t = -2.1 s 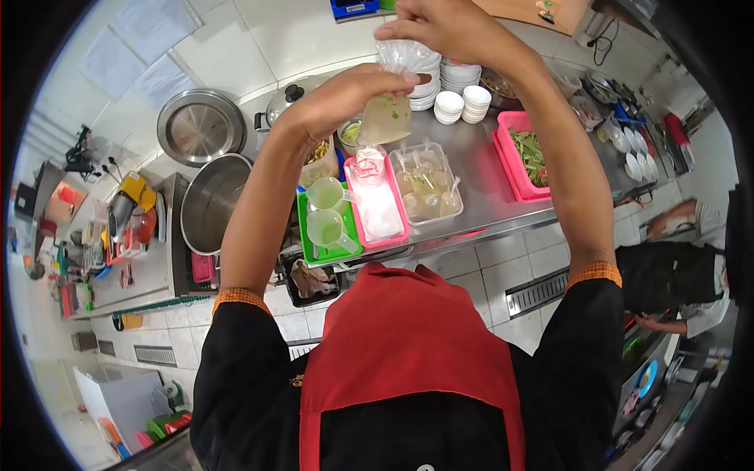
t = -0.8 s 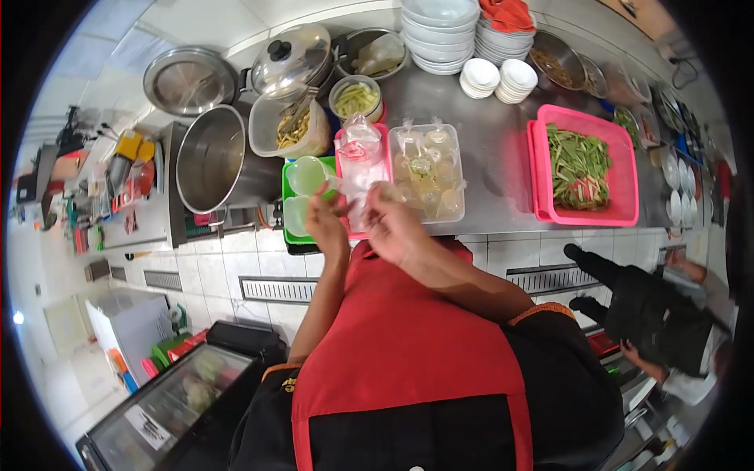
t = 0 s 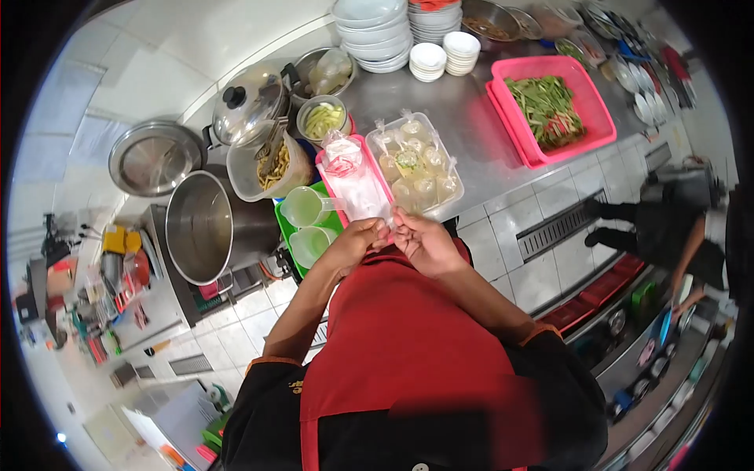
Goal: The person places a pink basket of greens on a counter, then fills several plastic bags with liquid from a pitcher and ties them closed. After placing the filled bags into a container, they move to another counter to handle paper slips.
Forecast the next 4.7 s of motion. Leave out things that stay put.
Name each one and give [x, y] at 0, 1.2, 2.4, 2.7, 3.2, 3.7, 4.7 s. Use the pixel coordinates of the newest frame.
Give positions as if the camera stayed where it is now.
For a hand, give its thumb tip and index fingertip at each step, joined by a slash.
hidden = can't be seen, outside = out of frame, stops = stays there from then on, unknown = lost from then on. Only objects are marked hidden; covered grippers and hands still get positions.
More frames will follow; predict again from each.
clear plastic bag of broth with herbs: [390, 226] [421, 188] [431, 168] [427, 165] [436, 167] stops
left hand: [385, 228]/[382, 241] [406, 183]/[409, 184] [434, 163]/[426, 169] [430, 161]/[422, 168] [437, 161]/[436, 163] [431, 163]/[424, 172] [425, 165]/[421, 167]
right hand: [399, 211]/[398, 213] [422, 176]/[420, 170] [430, 160]/[429, 166] [428, 158]/[427, 166] [433, 157]/[431, 159] [431, 165]/[429, 166] [433, 164]/[432, 160]

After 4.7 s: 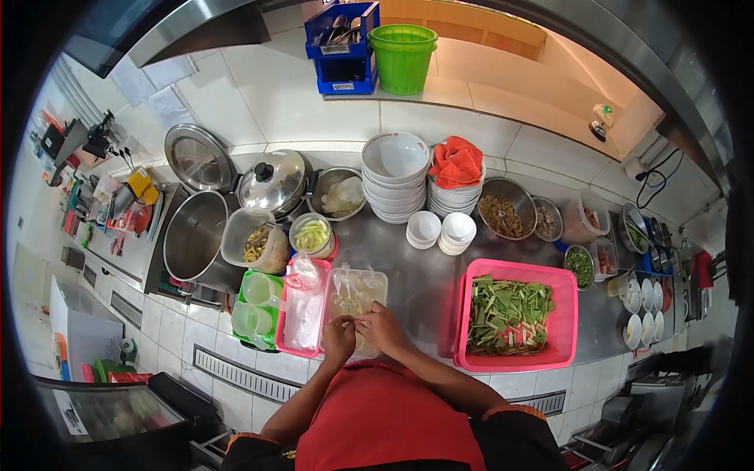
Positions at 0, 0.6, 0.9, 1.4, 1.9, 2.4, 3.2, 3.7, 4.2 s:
clear plastic bag of broth with herbs: [357, 327] [355, 336] [355, 337] [350, 335] [346, 336] [339, 330] [319, 302] [336, 313] [348, 312]
left hand: [353, 320]/[351, 319] [349, 327]/[349, 325] [348, 329]/[347, 329] [336, 326]/[333, 318] [329, 326]/[331, 317] [324, 313]/[327, 307] [295, 286]/[303, 285] [302, 321]/[307, 323] [239, 373]/[240, 368]
right hand: [357, 324]/[359, 320] [354, 328]/[358, 324] [355, 334]/[359, 327] [335, 321]/[343, 321] [329, 322]/[337, 318] [317, 311]/[322, 309] [330, 304]/[330, 296] [344, 305]/[350, 303] [424, 338]/[432, 297]

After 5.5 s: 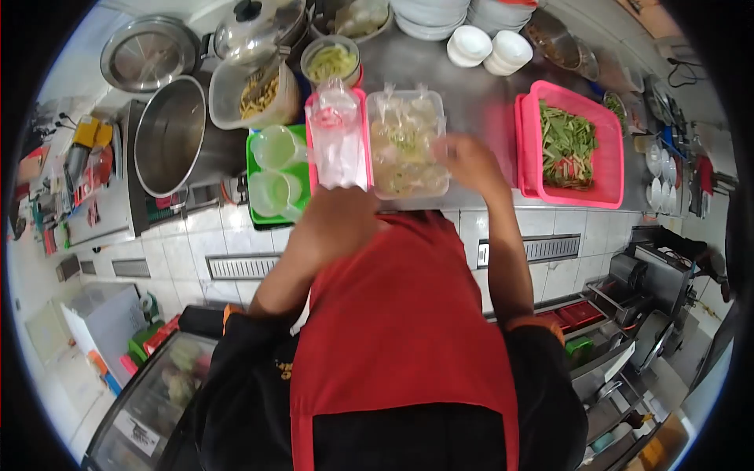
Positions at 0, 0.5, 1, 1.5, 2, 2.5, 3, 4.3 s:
clear plastic bag of broth with herbs: [406, 144] [406, 144] [406, 144] [406, 144] [406, 144] [404, 140] [390, 109] [375, 79]
small knotted bag of broth: [431, 180] [431, 180] [431, 180] [431, 180] [431, 180] [437, 178] [436, 133] [479, 149]
left hand: [398, 214]/[386, 194] [383, 93]/[382, 93] [371, 100]/[369, 103] [392, 151]/[370, 161] [413, 116]/[393, 116] [395, 115]/[388, 117] [391, 106]/[384, 109] [461, 154]/[459, 149]
right hand: [440, 148]/[441, 136] [418, 110]/[426, 107] [400, 101]/[404, 101] [403, 116]/[408, 114] [433, 107]/[435, 105] [448, 180]/[448, 178] [436, 105]/[435, 105] [486, 140]/[485, 134]

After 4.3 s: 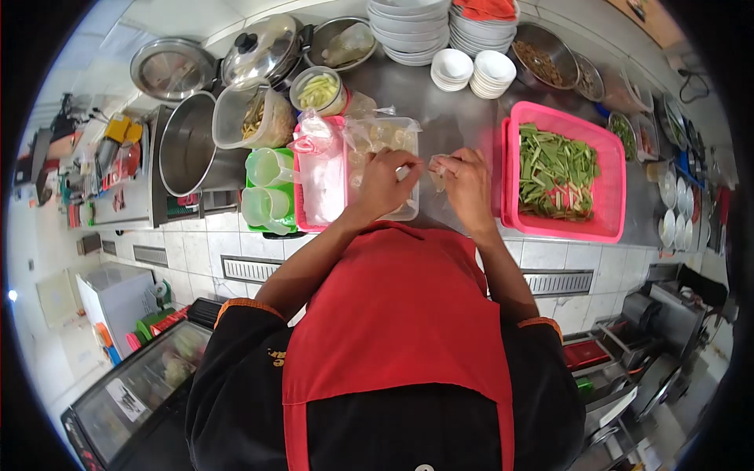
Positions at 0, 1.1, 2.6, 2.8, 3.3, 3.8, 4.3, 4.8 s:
small knotted bag of broth: [438, 175] [356, 205] [391, 200] stops
left hand: [418, 180]/[416, 176] [344, 220]/[345, 214] [353, 184]/[343, 178] [375, 154]/[369, 151] [375, 140]/[372, 136] [370, 131]/[369, 127] [355, 203]/[363, 204] [360, 129]/[360, 128]
right hand: [441, 167]/[440, 160] [367, 212]/[362, 196] [404, 138]/[408, 136] [402, 127]/[407, 124] [398, 147]/[398, 135] [404, 145]/[399, 135] [396, 139]/[392, 123] [380, 136]/[374, 125]

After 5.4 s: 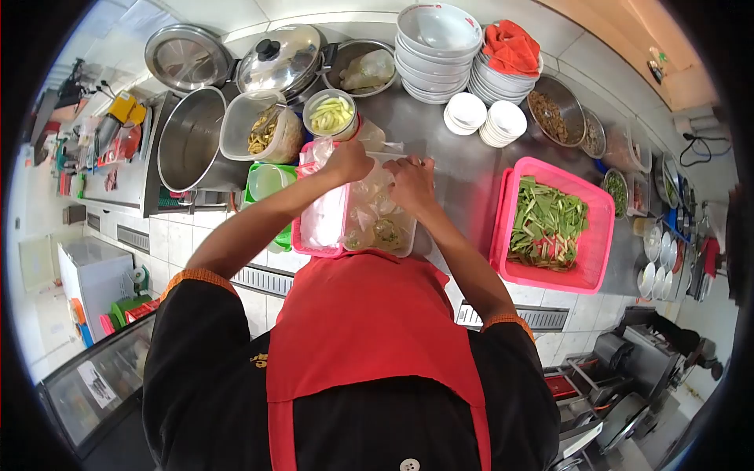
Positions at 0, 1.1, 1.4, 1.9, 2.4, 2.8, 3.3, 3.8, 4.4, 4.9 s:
clear plastic bag of broth with herbs: [372, 134] [372, 134] [372, 134] [372, 134] [372, 134] [372, 134] [372, 134] [372, 134] [423, 134] [460, 237]
left hand: [367, 161]/[357, 163] [373, 171]/[368, 166] [362, 178]/[368, 175] [357, 202]/[350, 201] [359, 198]/[353, 197] [369, 207]/[362, 203] [378, 197]/[380, 187] [320, 238]/[307, 234] [387, 225]/[384, 226] [383, 246]/[380, 247]
right hand: [394, 184]/[389, 169] [388, 182]/[389, 171] [390, 175]/[392, 164] [416, 226]/[421, 212] [402, 202]/[397, 189] [402, 209]/[398, 202] [396, 204]/[406, 195] [416, 174]/[415, 169] [421, 143]/[423, 144] [463, 236]/[472, 237]

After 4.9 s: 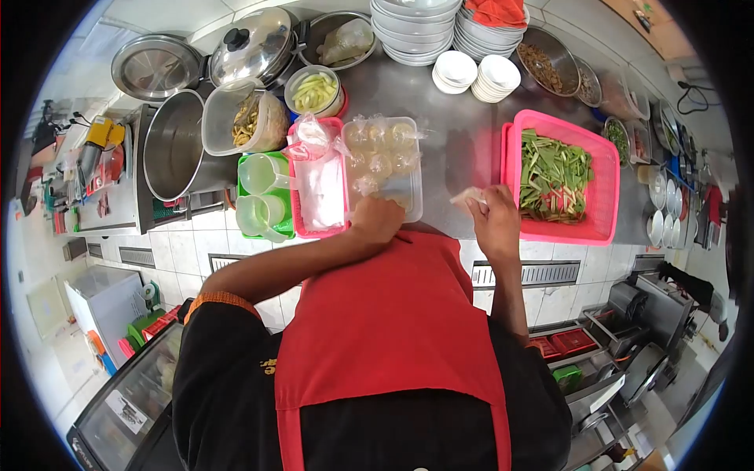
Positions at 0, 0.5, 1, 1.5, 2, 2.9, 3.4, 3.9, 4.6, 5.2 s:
clear plastic bag of broth with herbs: [469, 199] [378, 196] [377, 196] [373, 194] [365, 191] stops
clear plastic packet with red print: [310, 138] [310, 138] [310, 138] [310, 138] [310, 138] [310, 138] [310, 138] [310, 138] [296, 186] [373, 276]
left hand: [389, 218]/[386, 219] [392, 253]/[393, 245] [337, 225]/[335, 215] [358, 217]/[359, 213] [348, 223]/[338, 211] [272, 271]/[273, 258] [235, 266]/[233, 257] [343, 244]/[347, 230] [294, 236]/[312, 238] [343, 238]/[351, 252]
right hand: [472, 198]/[482, 198] [384, 195]/[381, 189] [387, 204]/[395, 188] [397, 209]/[401, 200] [381, 202]/[389, 195] [381, 217]/[394, 206] [369, 211]/[375, 202] [363, 228]/[368, 223] [278, 168]/[274, 169] [356, 310]/[355, 303]

